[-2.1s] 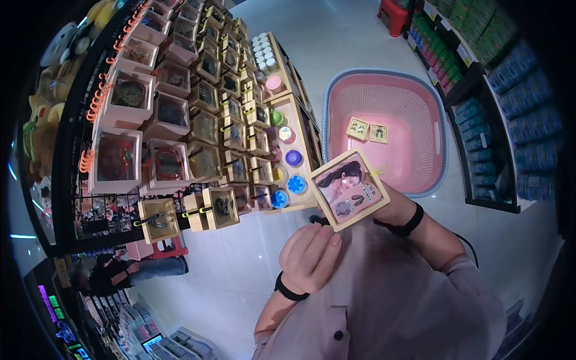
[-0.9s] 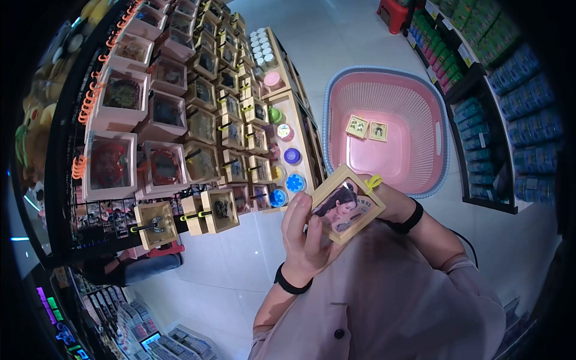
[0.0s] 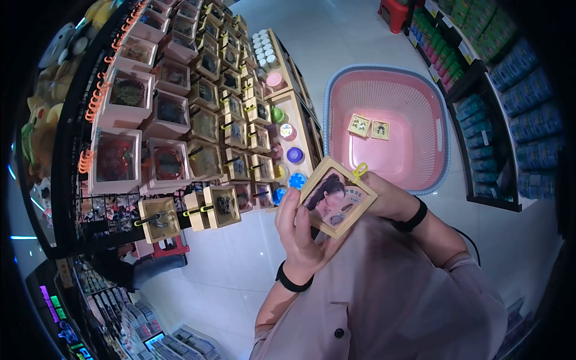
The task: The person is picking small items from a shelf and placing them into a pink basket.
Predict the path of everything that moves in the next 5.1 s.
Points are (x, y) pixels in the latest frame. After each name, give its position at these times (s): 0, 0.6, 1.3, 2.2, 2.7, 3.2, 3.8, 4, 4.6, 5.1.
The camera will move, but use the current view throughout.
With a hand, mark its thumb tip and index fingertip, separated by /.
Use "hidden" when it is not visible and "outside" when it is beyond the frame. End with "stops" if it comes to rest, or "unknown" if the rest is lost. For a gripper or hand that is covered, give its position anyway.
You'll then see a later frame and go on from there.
yellow hair clip box: (335, 198) (329, 195) (331, 184) (386, 134) (380, 126) stops
yellow hair clip box: (159, 220) (159, 220) (159, 220) (159, 220) (159, 220) (159, 220) (159, 220) (159, 220) (154, 219) (182, 212)
left hand: (346, 220)/(300, 206) (344, 218)/(295, 192) (297, 192)/(329, 186) (285, 208)/(297, 212) (291, 208)/(299, 213) (285, 216)/(292, 216) (191, 257)/(184, 252) (172, 248)/(158, 246) (161, 231)/(157, 231) (188, 233)/(174, 230)
right hand: (342, 208)/(329, 192) (357, 214)/(334, 194) (349, 180)/(343, 178) (387, 132)/(391, 134) (387, 127)/(391, 124) (392, 129)/(396, 128) (355, 133)/(354, 137) (334, 136)/(332, 139) (370, 165)/(368, 164) (355, 165)/(352, 164)

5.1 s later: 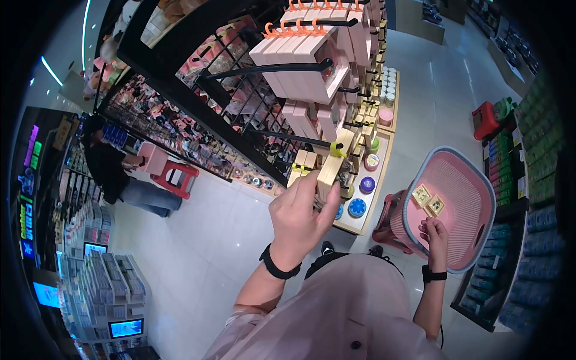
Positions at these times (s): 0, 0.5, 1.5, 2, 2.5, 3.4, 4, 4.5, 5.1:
yellow hair clip box: (335, 164) (398, 213) (443, 206) (436, 203) (434, 203) (438, 199) stops
yellow hair clip box: (328, 185) (328, 185) (328, 185) (328, 185) (328, 185) (328, 185) (331, 181) (353, 190) (398, 219)
left hand: (331, 186)/(320, 173) (389, 217)/(386, 208) (372, 238)/(365, 238) (374, 238)/(366, 238) (373, 238)/(364, 237) (328, 229)/(324, 221) (334, 206)/(324, 188) (354, 215)/(350, 201) (392, 225)/(391, 217)
right hand: (431, 221)/(427, 219) (426, 219)/(420, 215) (447, 209)/(445, 212) (439, 206)/(438, 209) (438, 208)/(439, 212) (429, 195)/(424, 196) (346, 177)/(342, 161) (362, 184)/(358, 170) (409, 217)/(405, 213)

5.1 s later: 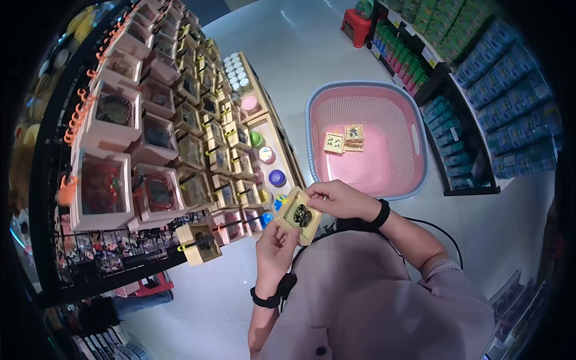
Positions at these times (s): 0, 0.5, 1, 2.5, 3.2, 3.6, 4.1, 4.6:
yellow hair clip box: (300, 216) (373, 131) (374, 146) (370, 144) stops
yellow hair clip box: (203, 242) (203, 242) (203, 242) (199, 242) (223, 232) (230, 233) (265, 233) (250, 231)
yellow hair clip box: (189, 246) (189, 246) hidden (187, 247) (208, 238) (214, 240) (224, 226) (212, 220)
left hand: (295, 229)/(292, 220) (310, 224)/(299, 215) (312, 225)/(302, 222) (209, 255)/(184, 259) (229, 250)/(205, 246) (233, 253)/(211, 248) (244, 249)/(227, 243) (229, 239)/(222, 235)
right hand: (312, 202)/(308, 198) (381, 134)/(381, 137) (381, 144)/(384, 143) (348, 155)/(344, 158) (342, 176)/(339, 178) (336, 174)/(333, 174) (336, 177)/(334, 178) (243, 181)/(238, 192)

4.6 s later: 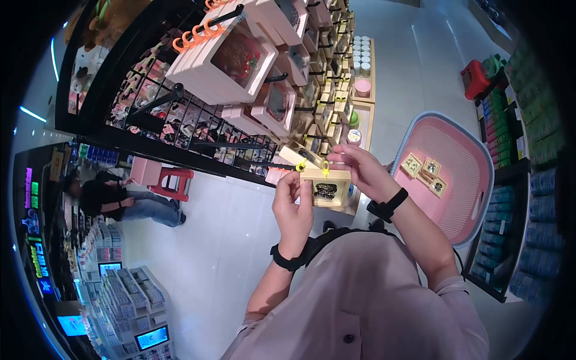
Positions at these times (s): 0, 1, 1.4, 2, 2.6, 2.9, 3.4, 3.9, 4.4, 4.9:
yellow hair clip box: (325, 189) (333, 225) (330, 231) (371, 206) (382, 199) (383, 202) (377, 209) (372, 215) (375, 212) (401, 183)
yellow hair clip box: (303, 157) (335, 179) (430, 162) (437, 193) (437, 194) (438, 186) (441, 183) (445, 177) (441, 184) (449, 181)
left hand: (308, 183)/(303, 176) (315, 220)/(311, 209) (316, 225)/(310, 215) (364, 196)/(356, 189) (376, 190)/(367, 184) (378, 193)/(368, 189) unknown
right hand: (347, 143)/(335, 150) (350, 175)/(336, 159) (435, 175)/(433, 164) (443, 191)/(443, 190) (436, 195)/(444, 195) (431, 190)/(442, 191) (439, 188)/(447, 189) (440, 179)/(451, 181) (437, 190)/(444, 192) (442, 176)/(434, 177)

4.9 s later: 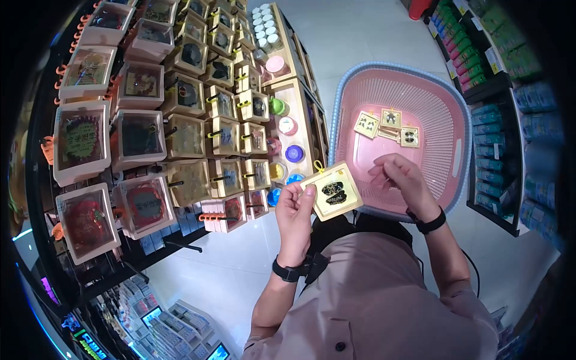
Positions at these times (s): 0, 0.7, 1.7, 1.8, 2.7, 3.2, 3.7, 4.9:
yellow hair clip box: (332, 192) (418, 131) (412, 136) stops
small pink accessory box: (256, 203) (256, 203) (256, 203) (256, 203) (256, 203) (266, 206) (293, 214) (379, 164)
left hand: (310, 189)/(308, 186) (313, 212)/(314, 206) (247, 244)/(233, 240) (234, 241)/(218, 239) (230, 232)/(219, 230) (239, 238)/(233, 232) (253, 255)/(247, 246) (288, 244)/(285, 236)
right hand: (386, 165)/(377, 165) (425, 136)/(425, 142) (419, 133)/(417, 133) (412, 135)/(410, 134) (337, 207)/(336, 203) (306, 224)/(306, 218) (292, 230)/(290, 219) (383, 163)/(386, 165)

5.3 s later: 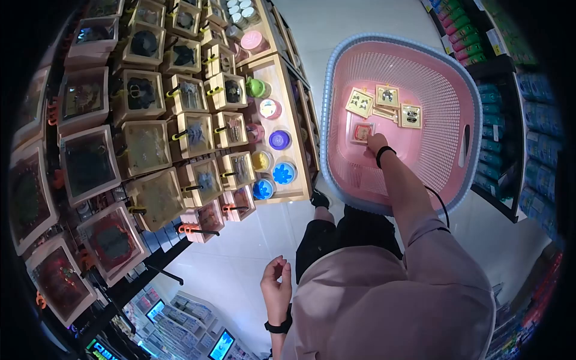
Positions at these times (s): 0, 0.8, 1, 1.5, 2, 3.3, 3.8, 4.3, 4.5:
small pink accessory box: (239, 202) (239, 202) (239, 202) (239, 202) (239, 202) (290, 200) (313, 206) (378, 122) (370, 132)
left hand: (287, 265)/(282, 259) (227, 270)/(211, 264) (213, 262)/(194, 258) (215, 243)/(202, 241) (213, 243)/(204, 242) (256, 261)/(245, 253) (267, 253)/(265, 237) (271, 245)/(268, 234) (272, 251)/(269, 242)
right hand: (367, 134)/(367, 142) (385, 114)/(380, 116) (396, 125)/(388, 125) (378, 184)/(370, 180) (344, 216)/(340, 208) (305, 235)/(304, 223) (321, 240)/(324, 236) (384, 141)/(387, 147) (375, 142)/(379, 149)

